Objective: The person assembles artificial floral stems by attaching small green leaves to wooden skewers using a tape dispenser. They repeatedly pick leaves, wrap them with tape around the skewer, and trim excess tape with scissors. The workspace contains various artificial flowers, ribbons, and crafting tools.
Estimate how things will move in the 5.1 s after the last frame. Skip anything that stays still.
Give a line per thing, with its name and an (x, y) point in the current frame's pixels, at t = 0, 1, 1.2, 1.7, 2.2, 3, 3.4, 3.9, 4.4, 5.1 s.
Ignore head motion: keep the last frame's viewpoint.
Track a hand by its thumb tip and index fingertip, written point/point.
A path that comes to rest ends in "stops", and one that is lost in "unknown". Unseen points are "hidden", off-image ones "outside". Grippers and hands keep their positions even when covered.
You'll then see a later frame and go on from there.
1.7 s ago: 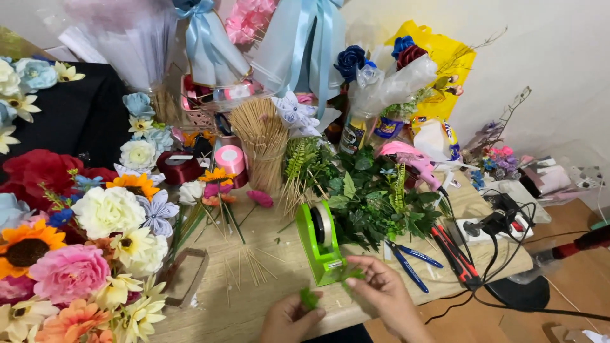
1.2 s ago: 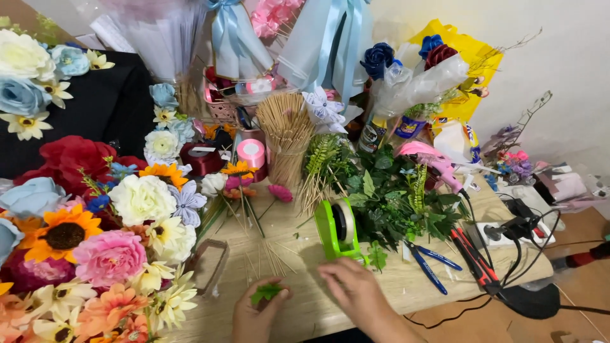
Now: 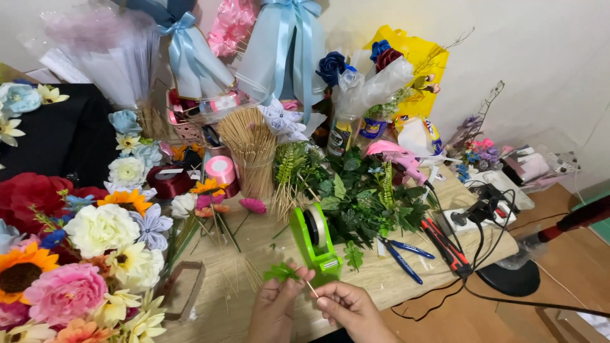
small green lobed leaf: (281, 273) (299, 269) (300, 270) (301, 270) (313, 286) (329, 261) (320, 285) (316, 289) (321, 288) (323, 292)
thin wooden skewer: (311, 288) (326, 287) (326, 288) (323, 290) (312, 303) hidden hidden hidden hidden hidden
left hand: (293, 281)/(297, 267) (307, 274)/(316, 264) (310, 277)/(318, 267) (316, 274)/(323, 273) (325, 297)/(326, 302) (216, 287)/(212, 278) (239, 298)/(234, 295) (235, 275)/(230, 275) (262, 279)/(254, 277) (260, 280)/(250, 277)
right hand: (318, 303)/(311, 296) (337, 297)/(324, 285) (336, 298)/(325, 285) (329, 301)/(322, 291) (323, 312)/(322, 279) (336, 268)/(333, 267) (324, 286)/(321, 279) (322, 294)/(319, 291) (326, 291)/(323, 289) (329, 293)/(326, 290)

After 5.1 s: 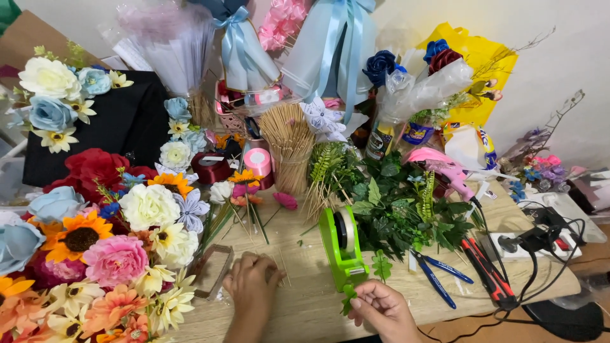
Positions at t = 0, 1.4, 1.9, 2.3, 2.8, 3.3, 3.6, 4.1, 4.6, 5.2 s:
small green lobed leaf: (348, 299) (334, 281) (331, 278) (302, 268) (335, 282) (325, 276) (319, 272) (311, 252) (318, 249) (339, 255)
thin wooden skewer: hidden hidden hidden (337, 287) (354, 264) (346, 266) (355, 261) (349, 271) (344, 274) (346, 278)
left hand: (286, 275)/(277, 270) (337, 295)/(337, 294) (338, 289)/(342, 287) (312, 281)/(309, 271) (335, 290)/(339, 290) unknown
right hand: (354, 301)/(352, 297) (343, 291)/(338, 277) (326, 299)/(322, 282) (341, 304)/(350, 303) (344, 291)/(343, 277) (336, 292)/(335, 285) (347, 286)/(343, 278) (350, 282)/(345, 264) (347, 288)/(340, 273) (345, 276)/(343, 280)

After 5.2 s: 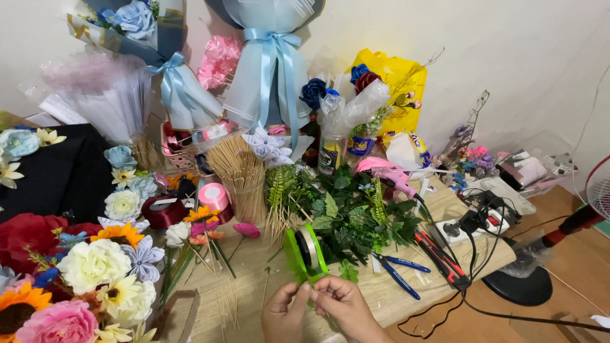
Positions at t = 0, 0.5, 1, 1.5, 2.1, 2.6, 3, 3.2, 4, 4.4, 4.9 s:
small green lobed leaf: (302, 273) (310, 278) (313, 278) (316, 274) (316, 276) (316, 276) (317, 273) (316, 274) (312, 275) stops
thin wooden skewer: (313, 294) (308, 304) stops
left hand: (308, 286)/(309, 288) (309, 295)/(308, 289) (313, 300)/(299, 279) (312, 302)/(295, 279) (309, 302)/(295, 280) (308, 301)/(294, 280) (308, 302)/(295, 282) (307, 302)/(295, 282) (306, 298)/(303, 291) (308, 303)/(310, 297) (309, 301)/(310, 296)
right hand: (310, 293)/(309, 297) (311, 300)/(314, 284) (309, 293)/(308, 276) (311, 285)/(310, 279) (310, 293)/(311, 285) (309, 292)/(309, 288) (311, 289)/(314, 285) (309, 289)/(313, 285) (305, 289)/(307, 284) (303, 290)/(308, 285) (303, 286)/(314, 288)

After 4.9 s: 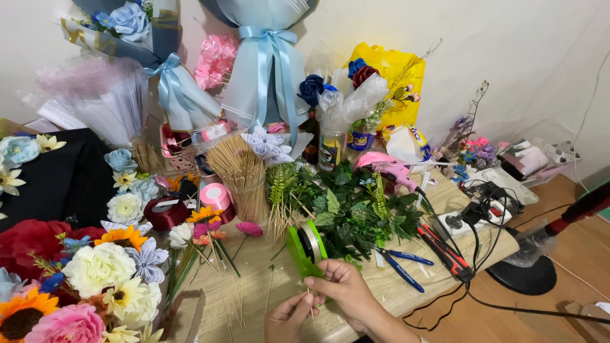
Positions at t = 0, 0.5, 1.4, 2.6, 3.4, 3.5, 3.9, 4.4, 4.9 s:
small green lobed leaf: (311, 271) (303, 280) (311, 274) (305, 269) (304, 282) (304, 283) (304, 281) (306, 281) (315, 286)
left hand: (312, 296)/(313, 292) (303, 296)/(305, 293) (313, 291)/(314, 285) (305, 284)/(308, 280) (305, 303)/(309, 300) (304, 304)/(308, 301) (303, 304)/(306, 306) (303, 306)/(305, 301) (305, 311)/(308, 306)
right hand: (305, 283)/(316, 284) (322, 272)/(313, 263) (324, 261)/(327, 265) (338, 290)/(349, 295) (308, 308)/(311, 307) (307, 307)/(311, 305) (304, 304)/(314, 303) (299, 302)/(306, 303) (305, 308)/(299, 302)

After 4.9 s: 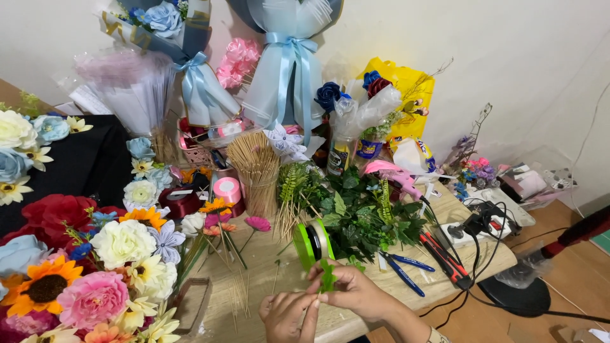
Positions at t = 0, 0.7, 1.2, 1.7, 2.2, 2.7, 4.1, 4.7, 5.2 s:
small green lobed leaf: (327, 277) (326, 281) (325, 282) (323, 278) (324, 278) (317, 281) (290, 259) (284, 270) (286, 277)
thin wooden skewer: (317, 299) (319, 306) (317, 306) (315, 305) (316, 303) (311, 304) (300, 289) (305, 295) (308, 299)
left hand: (317, 301)/(319, 297) (320, 306)/(323, 307) (318, 314)/(320, 302) (314, 309)/(315, 306) (315, 306)/(316, 304) (316, 306)/(312, 297) (299, 292)/(293, 277) (296, 293)/(301, 291) (302, 295)/(302, 291)
right hand: (317, 298)/(311, 292) (319, 304)/(317, 305) (319, 305)/(314, 302) (317, 298)/(313, 295) (319, 298)/(315, 294) (313, 297)/(319, 296) (312, 300)/(307, 284) (311, 306)/(307, 302) (312, 308)/(313, 306)

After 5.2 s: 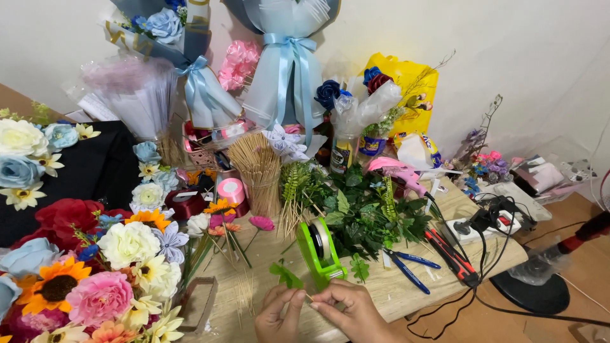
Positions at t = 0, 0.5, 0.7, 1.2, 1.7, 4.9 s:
small green lobed leaf: (286, 275) (283, 284) (281, 280) (285, 277) (284, 293) (283, 270)
left hand: (303, 293)/(303, 289) (303, 293)/(303, 288) (302, 293)/(304, 290) (307, 297)/(307, 292) (307, 298)/(307, 293) (290, 285)/(299, 285)
right hand: (312, 306)/(313, 304) (311, 303)/(317, 305) (309, 303)/(313, 301) (312, 302)/(310, 297) (308, 304)/(311, 302) (297, 306)/(299, 302)

